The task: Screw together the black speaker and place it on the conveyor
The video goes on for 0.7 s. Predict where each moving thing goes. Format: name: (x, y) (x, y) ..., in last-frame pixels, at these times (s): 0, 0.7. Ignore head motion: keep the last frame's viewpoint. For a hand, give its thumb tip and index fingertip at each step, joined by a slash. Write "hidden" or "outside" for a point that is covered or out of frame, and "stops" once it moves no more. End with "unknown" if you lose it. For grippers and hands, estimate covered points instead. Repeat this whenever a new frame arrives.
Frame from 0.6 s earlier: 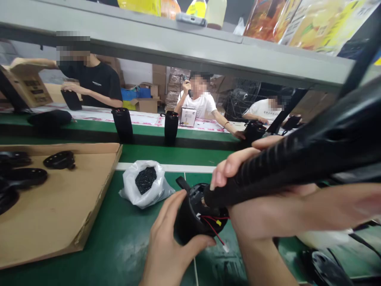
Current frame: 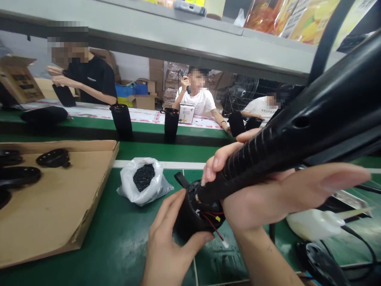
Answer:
black electric screwdriver: (295, 131) (236, 96)

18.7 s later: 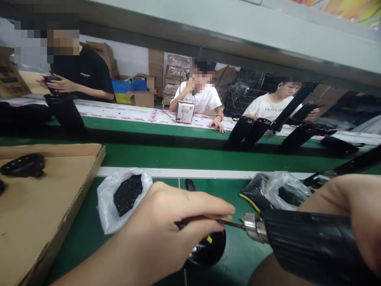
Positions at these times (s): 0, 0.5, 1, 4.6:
black cylindrical speaker with red wires: (205, 242) (205, 242) (203, 234) (192, 225)
left hand: (221, 218)/(242, 219) (223, 235)/(234, 200) (204, 263)/(212, 227) (139, 199)/(132, 197)

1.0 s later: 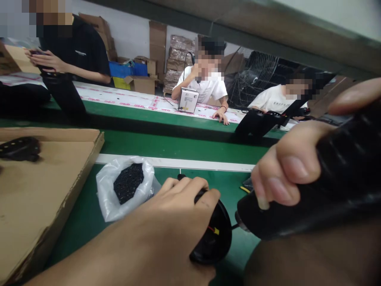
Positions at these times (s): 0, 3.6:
black cylindrical speaker with red wires: (210, 228) (193, 216)
left hand: (209, 257)/(218, 221) (140, 188)/(133, 186)

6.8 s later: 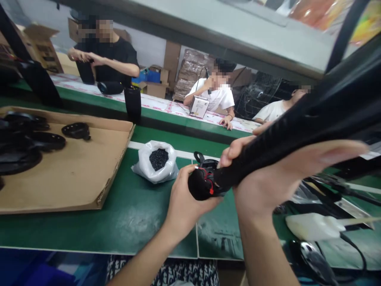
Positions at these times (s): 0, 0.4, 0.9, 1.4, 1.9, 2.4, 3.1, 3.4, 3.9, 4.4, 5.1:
black cylindrical speaker with red wires: (204, 182) (201, 183) (204, 186) (203, 186) (200, 188) (206, 187) (207, 188) (208, 188) (209, 189) (211, 190) (212, 177)
black electric screwdriver: (304, 127) outside (267, 234) (226, 159) (226, 164) stops
left hand: (219, 196)/(200, 169) (219, 195)/(200, 158) (207, 194)/(220, 183) (211, 196)/(222, 187) (209, 196)/(224, 184) (224, 192)/(222, 186) (220, 201)/(221, 184) (216, 201)/(222, 186) (219, 200)/(224, 188) (221, 196)/(224, 188) (228, 171)/(221, 158)
right hand: (343, 133)/(234, 152) outside (300, 234)/(258, 216) (236, 147)/(223, 150) (233, 155)/(222, 155) (233, 154)/(221, 155) (234, 154)/(220, 155) stops

